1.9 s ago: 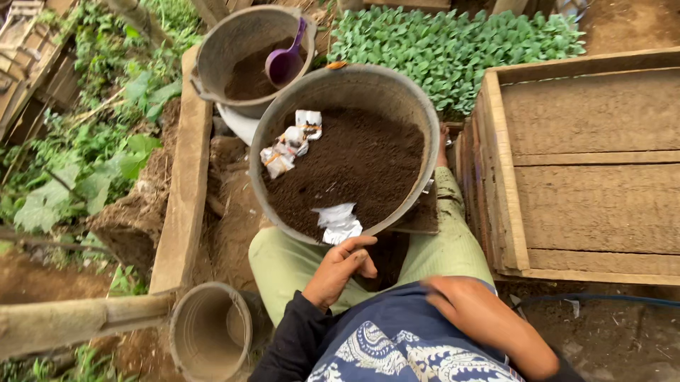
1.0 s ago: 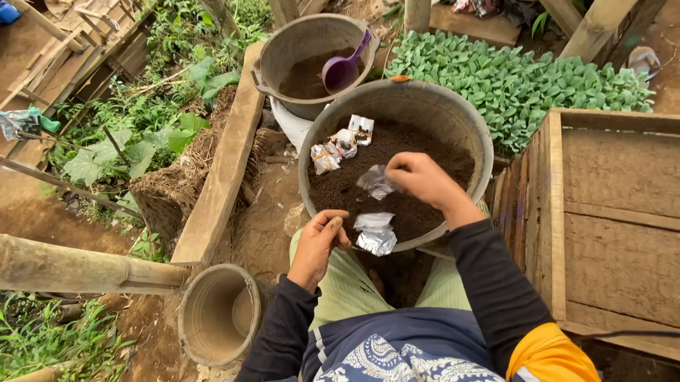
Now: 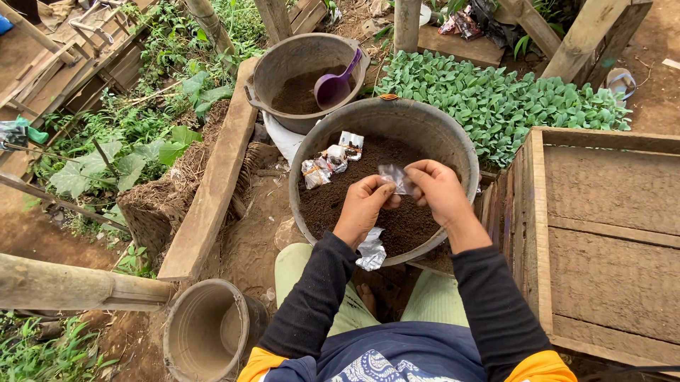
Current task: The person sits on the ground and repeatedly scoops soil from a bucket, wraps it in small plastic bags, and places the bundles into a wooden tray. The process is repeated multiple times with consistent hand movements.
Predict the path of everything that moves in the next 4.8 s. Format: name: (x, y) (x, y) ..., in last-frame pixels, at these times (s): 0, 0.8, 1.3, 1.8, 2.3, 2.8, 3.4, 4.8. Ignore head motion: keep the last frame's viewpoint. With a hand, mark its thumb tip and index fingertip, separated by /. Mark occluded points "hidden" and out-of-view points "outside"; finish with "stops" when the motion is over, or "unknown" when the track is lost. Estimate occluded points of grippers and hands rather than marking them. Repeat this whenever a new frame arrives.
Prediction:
small clear plastic bag: (394, 178) (397, 199) (358, 180) (390, 191) (397, 194) (397, 194) (387, 191) (389, 198)
left hand: (393, 186)/(396, 188) (407, 200)/(401, 183) (344, 174)/(350, 163) (392, 192)/(397, 187) (403, 198)/(407, 198) (405, 201)/(409, 193) (381, 172)/(390, 183) (365, 179)/(390, 183)
right hand: (410, 170)/(409, 171) (402, 197)/(397, 194) (390, 209)/(385, 200) (396, 133)/(416, 136) (417, 158)/(420, 143) (424, 204)/(412, 201) (403, 204)/(400, 194) (410, 159)/(415, 150)

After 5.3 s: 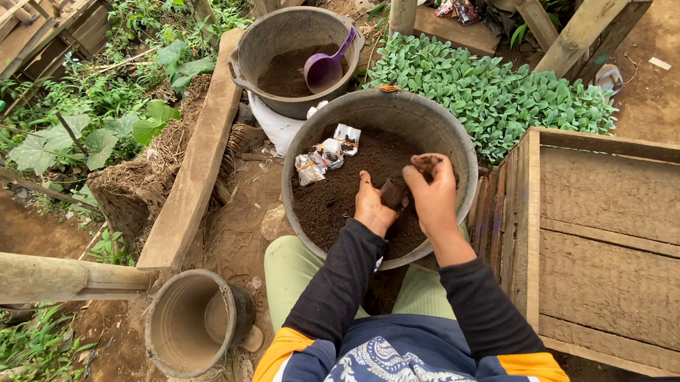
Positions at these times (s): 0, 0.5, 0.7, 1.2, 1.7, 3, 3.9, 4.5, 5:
small clear plastic bag: (394, 192) (497, 156) (558, 145) (544, 143) hidden (545, 149) stops
small clear plastic bag: hidden hidden hidden hidden hidden (356, 230) (363, 218) (387, 205) (362, 188)
left hand: (367, 170)/(385, 182) (412, 183)/(412, 186) (449, 247)/(433, 226) (446, 254)/(434, 233) (448, 255)/(435, 243) (348, 230)/(348, 241) (365, 213)/(366, 220) (385, 206)/(387, 203) (351, 178)/(350, 170)
right hand: (407, 167)/(419, 159) (490, 159)/(504, 147) (551, 144)/(564, 143) (555, 144)/(553, 140) (550, 111)/(566, 94) (372, 229)/(377, 228) (412, 205)/(413, 199) (397, 208)/(393, 202) (365, 185)/(381, 174)

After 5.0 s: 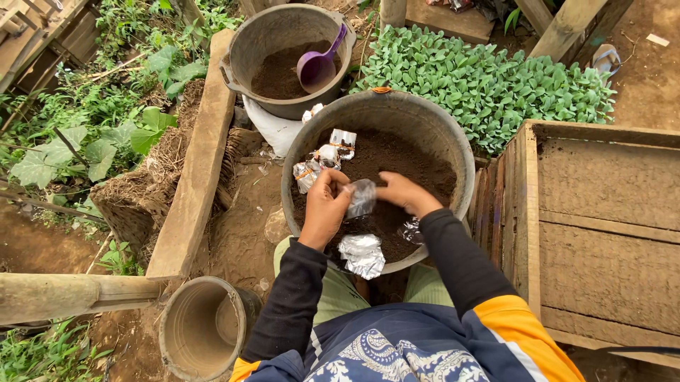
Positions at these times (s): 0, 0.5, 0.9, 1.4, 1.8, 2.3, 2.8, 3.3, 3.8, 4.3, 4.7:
small clear plastic bag: (360, 197) (380, 189) (381, 191) (388, 188) (383, 192) (376, 193) (394, 188) (482, 153) (554, 140) stops
left hand: (349, 188)/(347, 180) (377, 193)/(379, 189) (383, 196)/(394, 188) (384, 195)/(397, 185) (368, 169)/(386, 181) (354, 161)/(380, 178) (360, 169)/(385, 171) (390, 165)/(404, 178) (408, 182)/(413, 190) (388, 180)/(393, 184) (359, 187)/(366, 189)
right hand: (363, 189)/(379, 176) (391, 146)/(403, 143) (401, 161)/(402, 143) (411, 207)/(398, 199) (400, 197)/(396, 181) (387, 192)/(391, 178) (398, 164)/(407, 153) (481, 155)/(491, 145) (546, 140)/(554, 137) (544, 121)/(552, 113) (431, 201)/(429, 203)

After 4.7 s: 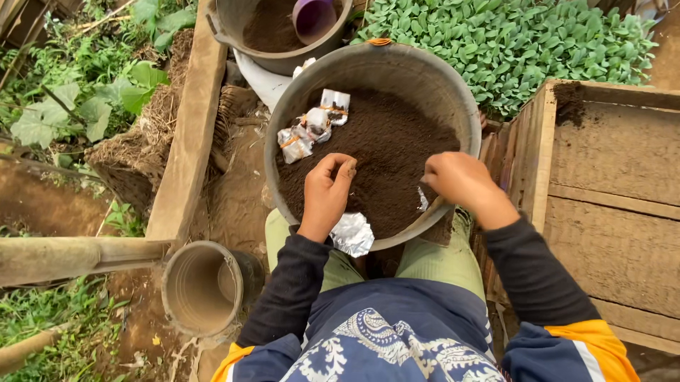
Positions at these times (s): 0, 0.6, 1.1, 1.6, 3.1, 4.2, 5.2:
small clear plastic bag: (422, 198) (404, 171) (394, 167) (383, 175) (386, 160) (368, 159) (392, 149)
left hand: (346, 160)/(355, 163) (395, 182)/(381, 167) (388, 180)/(392, 178) (379, 171)/(385, 173) (384, 170)/(395, 159) (367, 130)/(378, 150) (351, 127)/(380, 133)
right hand: (430, 175)/(427, 177) (411, 176)/(411, 149) (403, 169)/(405, 171) (396, 182)/(388, 169) (404, 132)/(407, 110) (367, 196)/(366, 174) (389, 154)/(401, 138)

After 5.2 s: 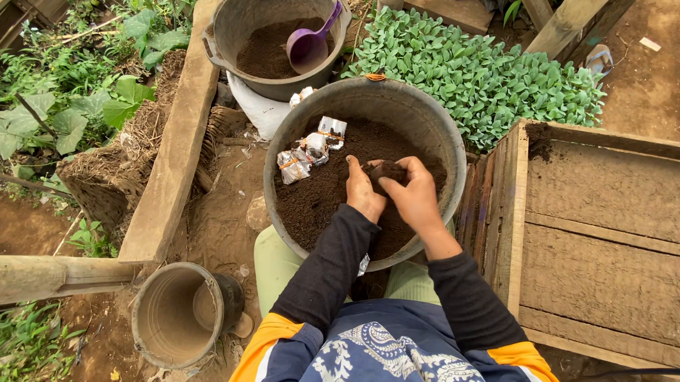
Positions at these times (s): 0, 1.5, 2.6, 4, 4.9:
small clear plastic bag: (387, 175) (541, 132) stops
loose stack of shiny plastic bags: (363, 263) (363, 263) (349, 245) (391, 161) (406, 163)
left hand: (347, 153)/(374, 160) (333, 170)/(342, 171) (275, 191)/(285, 191) (305, 227)/(283, 209) (377, 225)/(375, 222)
right hand: (384, 179)/(396, 166) (410, 170)/(406, 164) (363, 238)/(356, 240) (399, 166)/(388, 163) (414, 168)/(418, 164)

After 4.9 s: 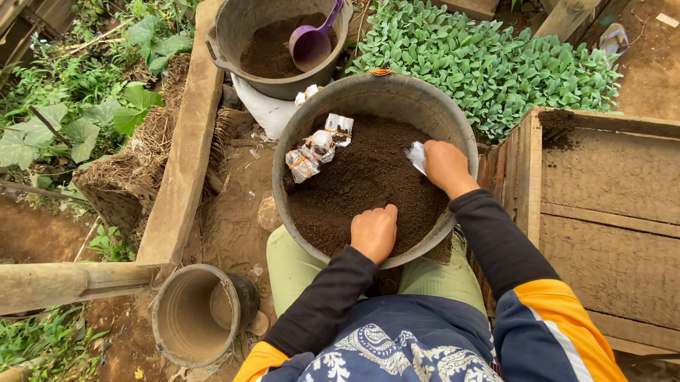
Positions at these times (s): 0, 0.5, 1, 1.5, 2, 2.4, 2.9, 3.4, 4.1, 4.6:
small clear plastic bag: hidden (404, 186) (415, 180) (399, 193) (397, 188) (366, 182) (384, 187) (388, 189) (371, 191) (378, 196)
loose stack of shiny plastic bags: (418, 157) (430, 162) (429, 159) (429, 159) (429, 159) (429, 159) (429, 159) (429, 159) (429, 159) hidden
left hand: (391, 221)/(389, 218) (410, 184)/(401, 176) (407, 188)/(405, 183) (395, 179)/(406, 195) (386, 181)/(394, 173) (350, 169)/(359, 165) (380, 198)/(391, 193) (392, 192)/(396, 184) (358, 162)/(373, 177) (347, 174)/(372, 183)
right hand: (426, 162)/(430, 158) (445, 168)/(443, 161) (427, 189)/(427, 186) (409, 194)/(407, 193) (409, 210)/(408, 199) (377, 204)/(372, 190) (403, 149)/(408, 130) (409, 185)/(405, 170) (385, 225)/(395, 197) (395, 151)/(404, 139)

